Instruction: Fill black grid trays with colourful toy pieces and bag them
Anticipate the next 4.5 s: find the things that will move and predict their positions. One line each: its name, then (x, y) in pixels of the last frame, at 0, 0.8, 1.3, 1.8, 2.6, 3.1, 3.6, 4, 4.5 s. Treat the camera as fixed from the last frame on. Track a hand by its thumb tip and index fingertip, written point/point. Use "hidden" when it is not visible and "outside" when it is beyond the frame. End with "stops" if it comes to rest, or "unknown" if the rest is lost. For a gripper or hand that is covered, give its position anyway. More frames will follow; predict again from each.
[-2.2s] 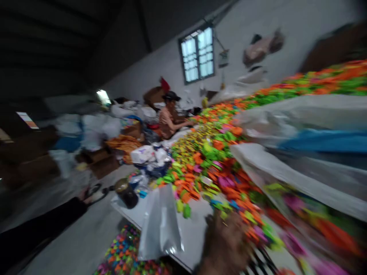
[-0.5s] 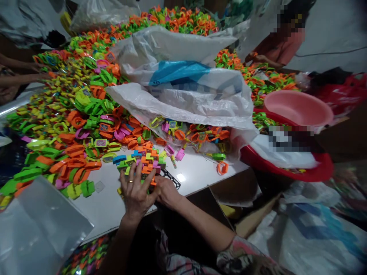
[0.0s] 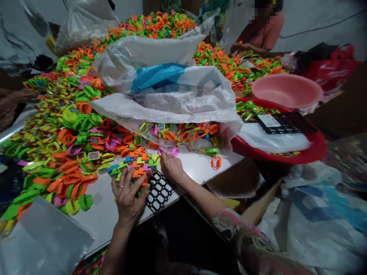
black grid tray: (146, 184) (140, 186) (142, 183) (144, 182) (142, 186) (137, 187) (138, 187) (135, 191) (137, 186)
pink toy watch: (162, 151) (155, 181) (145, 176) hidden hidden hidden hidden hidden hidden
yellow toy watch: hidden hidden hidden hidden (155, 173) (144, 175) (144, 175) hidden hidden
orange toy watch: hidden hidden hidden hidden (171, 141) (169, 140) (168, 168) (149, 172) hidden
left hand: (146, 182)/(145, 174) (147, 184)/(146, 177) (142, 181)/(139, 173) (149, 173)/(150, 169) (155, 176)/(153, 160) (150, 179)/(149, 172) (149, 179)/(149, 162) (149, 177)/(151, 160) (146, 172)/(147, 163)
right hand: (167, 159)/(164, 153) (154, 187)/(150, 183) (172, 155)/(168, 151) unknown

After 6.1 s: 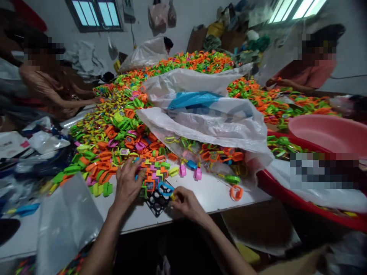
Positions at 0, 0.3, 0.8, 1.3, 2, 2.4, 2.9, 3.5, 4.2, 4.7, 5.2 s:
black grid tray: (151, 191) (152, 189) (154, 184) (152, 185) (150, 186) (152, 186) stops
pink toy watch: (182, 170) (182, 170) (182, 170) (180, 177) (177, 187) (179, 187) (160, 190) (154, 182) hidden hidden hidden
blue toy watch: (166, 189) (174, 197) (158, 198) hidden hidden hidden hidden hidden hidden hidden hidden
blue toy watch: (192, 164) (192, 164) (192, 164) (192, 164) (192, 164) (192, 164) (192, 164) (189, 170) (186, 176) (170, 184) (159, 183)
left hand: (146, 167)/(145, 158) (155, 173)/(154, 163) (153, 179)/(153, 168) (153, 187)/(157, 176) (150, 185)/(154, 176) (152, 183)/(156, 174) (155, 190)/(157, 177) (157, 185)/(158, 176) (158, 179)/(162, 174) (158, 182)/(161, 175) (161, 182)/(161, 173)
right hand: (174, 200)/(177, 194) (158, 209)/(164, 206) (157, 208)/(153, 205) (186, 166)/(181, 166) (182, 186)/(182, 186) (193, 195)/(194, 194) (157, 199)/(155, 197) (179, 172)/(176, 168) (193, 184)/(193, 183) (165, 194)/(162, 191) (172, 176)/(170, 173)

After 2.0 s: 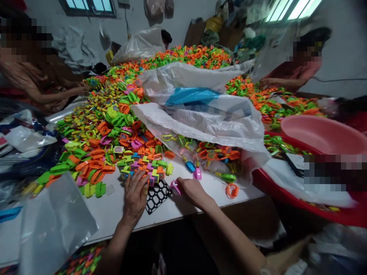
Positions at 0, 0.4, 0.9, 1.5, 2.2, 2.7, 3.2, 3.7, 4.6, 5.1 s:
pink toy watch: (175, 187) (177, 187) (158, 191) (152, 183) hidden hidden hidden hidden hidden hidden
blue toy watch: (190, 166) (190, 166) (190, 166) (187, 171) (184, 176) (168, 184) (157, 184) hidden hidden hidden
green toy watch: (162, 164) (162, 164) (162, 164) (162, 164) (162, 164) (162, 164) (162, 164) (173, 182) (159, 176) hidden
pink toy watch: (197, 174) (197, 174) (197, 174) (197, 174) (197, 174) (197, 174) (197, 174) (197, 174) (197, 174) (173, 174)
left hand: (147, 185)/(151, 176) (149, 184)/(153, 174) (153, 191)/(154, 178) (154, 186)/(155, 176) (156, 180)/(160, 174) (155, 183)/(158, 175) (158, 182)/(159, 173) (162, 175)/(165, 169) (164, 176)/(163, 167) (167, 182)/(169, 167)
right hand: (180, 186)/(179, 185) (191, 195)/(192, 193) (155, 200)/(153, 197) (176, 171)/(174, 167) (191, 183)/(190, 182) (162, 194)/(159, 191) (170, 175)/(167, 173) (168, 184)/(166, 181) (201, 165)/(193, 164) (165, 181)/(167, 182)

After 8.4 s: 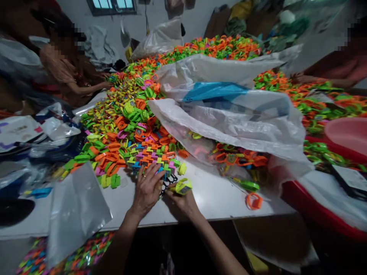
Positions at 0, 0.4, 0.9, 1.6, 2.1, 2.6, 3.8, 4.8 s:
black grid tray: (154, 173) (153, 169) (158, 175) (158, 175) (161, 178) (158, 174) (160, 175) (154, 180)
yellow toy watch: (183, 186) (163, 184) (166, 192) hidden hidden hidden hidden hidden
orange toy watch: hidden hidden hidden hidden (200, 174) (179, 188) hidden hidden
orange toy watch: hidden hidden hidden hidden hidden hidden (201, 185) (179, 188)
left hand: (160, 181)/(165, 173) (166, 188)/(167, 178) (171, 194)/(170, 187) (169, 190)/(170, 188) (173, 182)/(178, 176) (175, 186)/(175, 176) (181, 190)/(182, 174) (173, 185)/(180, 181)
right hand: (167, 193)/(166, 191) (163, 196)/(159, 191) (211, 152)/(209, 153) (206, 167)/(200, 166) (205, 183)/(205, 176) (173, 196)/(171, 193) (182, 192)/(179, 191) (169, 195)/(167, 191)

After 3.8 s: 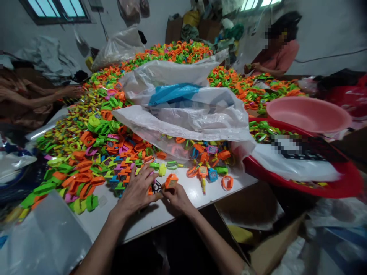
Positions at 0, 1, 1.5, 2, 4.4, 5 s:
black grid tray: (136, 182) (130, 187) (132, 191) (133, 191) (144, 192) (144, 192)
orange toy watch: (171, 181) (155, 190) (149, 192) (149, 192) hidden hidden
green toy watch: (171, 165) (171, 165) (171, 165) (163, 186) hidden hidden
left hand: (160, 191)/(158, 175) (150, 188)/(158, 182) (156, 186)/(156, 172) (160, 191)/(159, 173) unknown
right hand: (162, 192)/(160, 192) (151, 199)/(149, 195) (179, 165)/(176, 165) (161, 194)/(157, 192) (177, 171)/(174, 162) (150, 163)/(150, 176)

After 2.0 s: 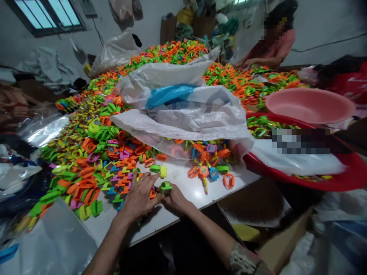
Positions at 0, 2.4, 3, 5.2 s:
black grid tray: (136, 192) (147, 193) (147, 193) hidden
clear plastic bag: (54, 241) hidden hidden (160, 163)
right hand: (164, 195)/(161, 193) (178, 172)/(175, 162) (149, 166)/(150, 178) (150, 176)/(159, 170)

